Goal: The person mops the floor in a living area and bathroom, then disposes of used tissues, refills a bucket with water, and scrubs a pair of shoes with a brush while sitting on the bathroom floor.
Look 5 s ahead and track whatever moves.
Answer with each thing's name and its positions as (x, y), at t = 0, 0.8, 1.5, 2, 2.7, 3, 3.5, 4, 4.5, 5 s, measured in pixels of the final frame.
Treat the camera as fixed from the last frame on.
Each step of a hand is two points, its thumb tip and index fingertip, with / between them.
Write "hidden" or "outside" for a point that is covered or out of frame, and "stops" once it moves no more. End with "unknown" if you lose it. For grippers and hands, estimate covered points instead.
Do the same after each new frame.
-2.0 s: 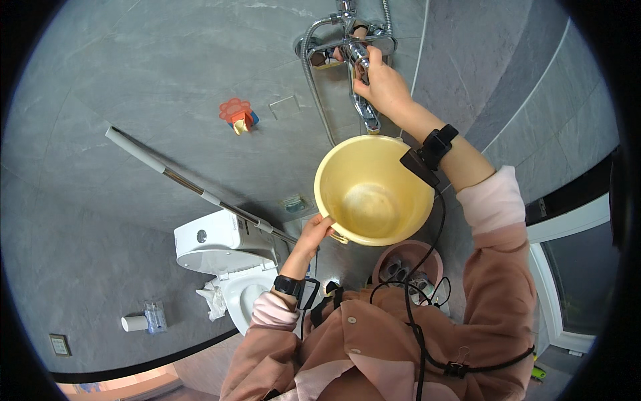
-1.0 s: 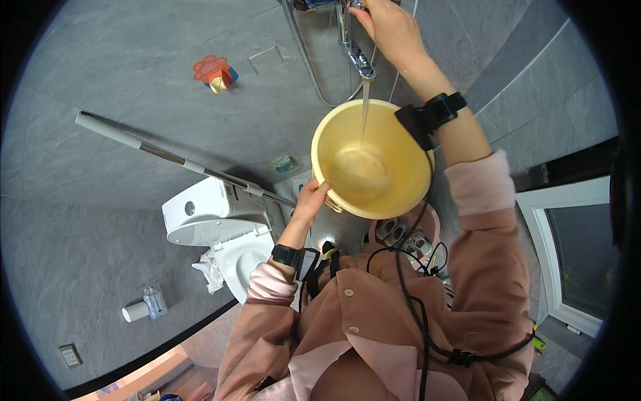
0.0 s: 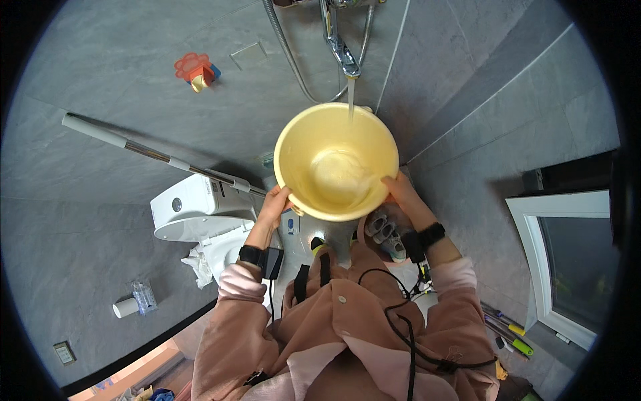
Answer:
yellow plastic bucket: (337, 161) (349, 157) (360, 149) (371, 143) (309, 152) (316, 149) (377, 152) (378, 149) (321, 143) (316, 137)
left hand: (295, 188)/(301, 186) (307, 183)/(313, 182) (313, 181)/(319, 179) (323, 173)/(330, 172) (276, 186)/(280, 188) (281, 180)/(286, 182) (316, 170)/(324, 171) (316, 147)/(320, 155) (291, 180)/(285, 180) (296, 181)/(292, 178)
right hand: (386, 178)/(384, 168) (400, 169)/(398, 161) (407, 161)/(405, 151) (420, 152)/(419, 141) (368, 150)/(363, 146) (374, 142)/(372, 136) (423, 157)/(423, 154) (430, 155)/(426, 154) (378, 146)/(377, 144) (369, 132)/(370, 130)

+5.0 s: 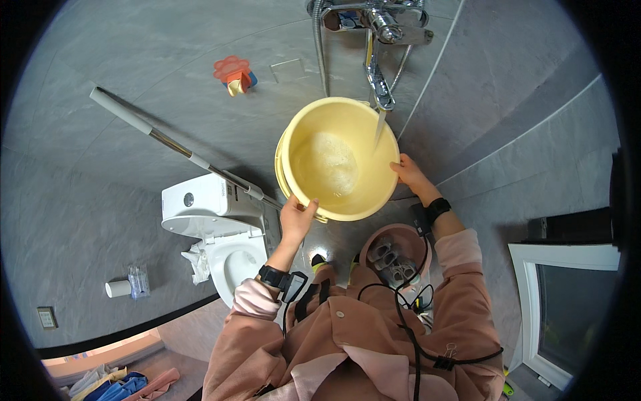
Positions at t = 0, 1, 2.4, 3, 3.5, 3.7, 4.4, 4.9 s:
yellow plastic bucket: (339, 159) (357, 197) (275, 286) (259, 288) (272, 289) (265, 290) (256, 291) (256, 291)
left hand: (313, 200)/(310, 195) (328, 207)/(329, 209) (245, 319)/(246, 314) (259, 314)/(260, 312) (273, 310)/(277, 309) (268, 313)/(271, 312) (263, 315)/(260, 317) (265, 313)/(262, 317)
right hand: (389, 162)/(390, 161) (367, 35)/(398, 36) (289, 262)/(283, 249) (266, 275)/(272, 267) (252, 273)/(254, 259) (241, 277)/(244, 262) (227, 276)/(232, 262) (225, 275)/(230, 263)

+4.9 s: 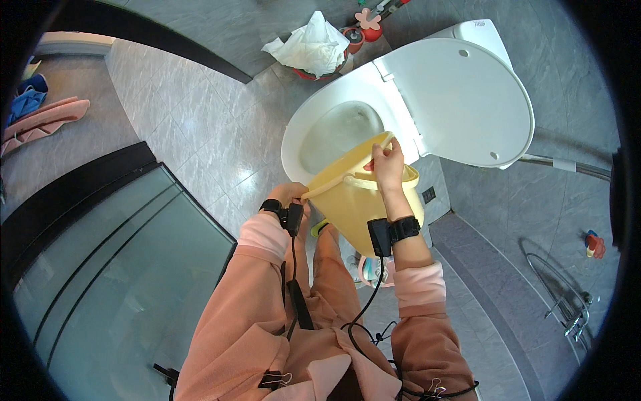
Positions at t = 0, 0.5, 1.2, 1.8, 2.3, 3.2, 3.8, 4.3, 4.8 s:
yellow plastic bucket: (361, 194) (361, 197) (395, 235) (464, 283) (455, 282) (398, 314) (361, 341) (356, 341) (342, 360)
left hand: (306, 196)/(301, 198) (304, 198)/(301, 200) (346, 231)/(347, 230) (439, 281)/(445, 262) (447, 275)/(442, 260) (418, 296)/(415, 296) (378, 340)/(378, 335) (372, 344)/(373, 338) (358, 360)/(358, 358)
right hand: (376, 145)/(390, 139) (375, 152)/(393, 145) (413, 280)/(420, 272) (447, 319)/(452, 312) (447, 309)/(449, 300) (310, 361)/(310, 354) (286, 366)/(285, 360) (283, 358)/(283, 354) (276, 386)/(276, 386)

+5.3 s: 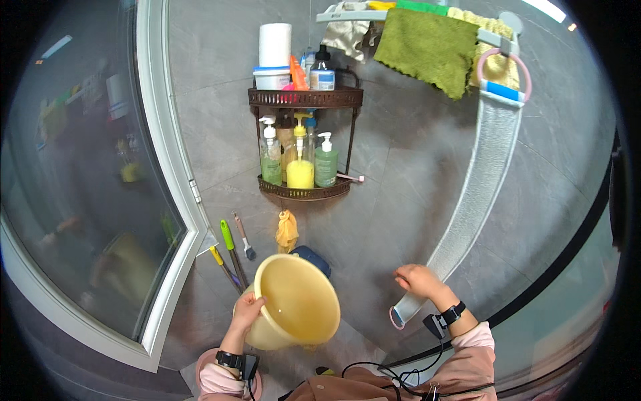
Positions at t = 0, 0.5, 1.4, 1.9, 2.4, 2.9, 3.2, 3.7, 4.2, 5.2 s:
yellow plastic bucket: (291, 303) (304, 286) (284, 316) (249, 351) outside outside outside outside stops
left hand: (265, 298)/(265, 301) (260, 281)/(262, 286) (225, 334)/(228, 334) outside outside outside outside outside outside outside
right hand: (398, 280)/(398, 274) (395, 279)/(394, 271) (332, 308)/(329, 309) (286, 333)/(284, 332) (248, 386)/(246, 384) outside outside outside outside (301, 355)/(301, 357)

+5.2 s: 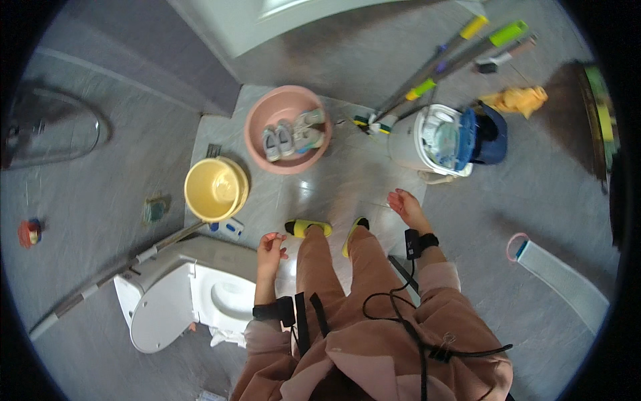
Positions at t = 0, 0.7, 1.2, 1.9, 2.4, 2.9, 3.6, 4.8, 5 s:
green-handled scrub brush: hidden hidden hidden (434, 149) (424, 152) (423, 152) (434, 136) (406, 137) (410, 137)
left hand: (279, 234)/(279, 234) (366, 214)/(361, 215) (350, 203)/(346, 204) (358, 182)/(351, 180) (366, 185)/(363, 184) (362, 185)/(359, 184) (369, 183)/(366, 182) (395, 156)/(394, 153) (399, 157)/(398, 154)
right hand: (400, 190)/(395, 190) (454, 218)/(448, 216) (440, 206)/(434, 204) (428, 172)/(431, 169) (423, 164)/(427, 161) (423, 166)/(425, 165) (431, 153)/(425, 155) (501, 129)/(498, 139) (502, 128)/(498, 138)

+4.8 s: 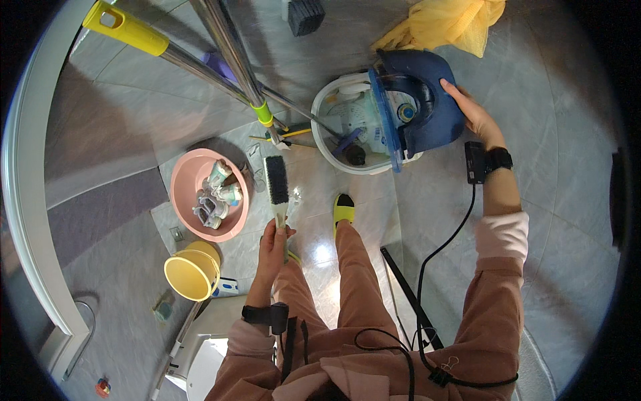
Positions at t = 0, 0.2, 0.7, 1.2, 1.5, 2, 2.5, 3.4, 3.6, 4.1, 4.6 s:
green-handled scrub brush: (279, 200) (284, 198) (252, 222) (216, 258) (229, 252) (234, 232) (228, 227) (192, 257) (202, 268) (172, 342) (145, 369)
navy plastic stool: (425, 102) (421, 102) (390, 205) (298, 235) (309, 243) (313, 251) (313, 252) hidden hidden hidden hidden
left hand: (280, 228)/(284, 216) (285, 227)/(288, 215) (261, 247)/(258, 236) (225, 272)/(228, 262) (235, 264)/(239, 256) (240, 244)/(244, 238) (234, 235)/(235, 226) (199, 256)/(199, 249) (207, 265)/(207, 259) (181, 342)/(181, 335) (154, 367)/(153, 362)
right hand: (445, 81)/(450, 87) (445, 81)/(450, 87) (426, 280)/(453, 189) (301, 259)/(293, 227) (310, 268)/(302, 247) (308, 253)/(305, 246) (319, 254)/(314, 244) (193, 227)/(191, 224) (166, 265)/(162, 261) (73, 358)/(64, 353) unknown

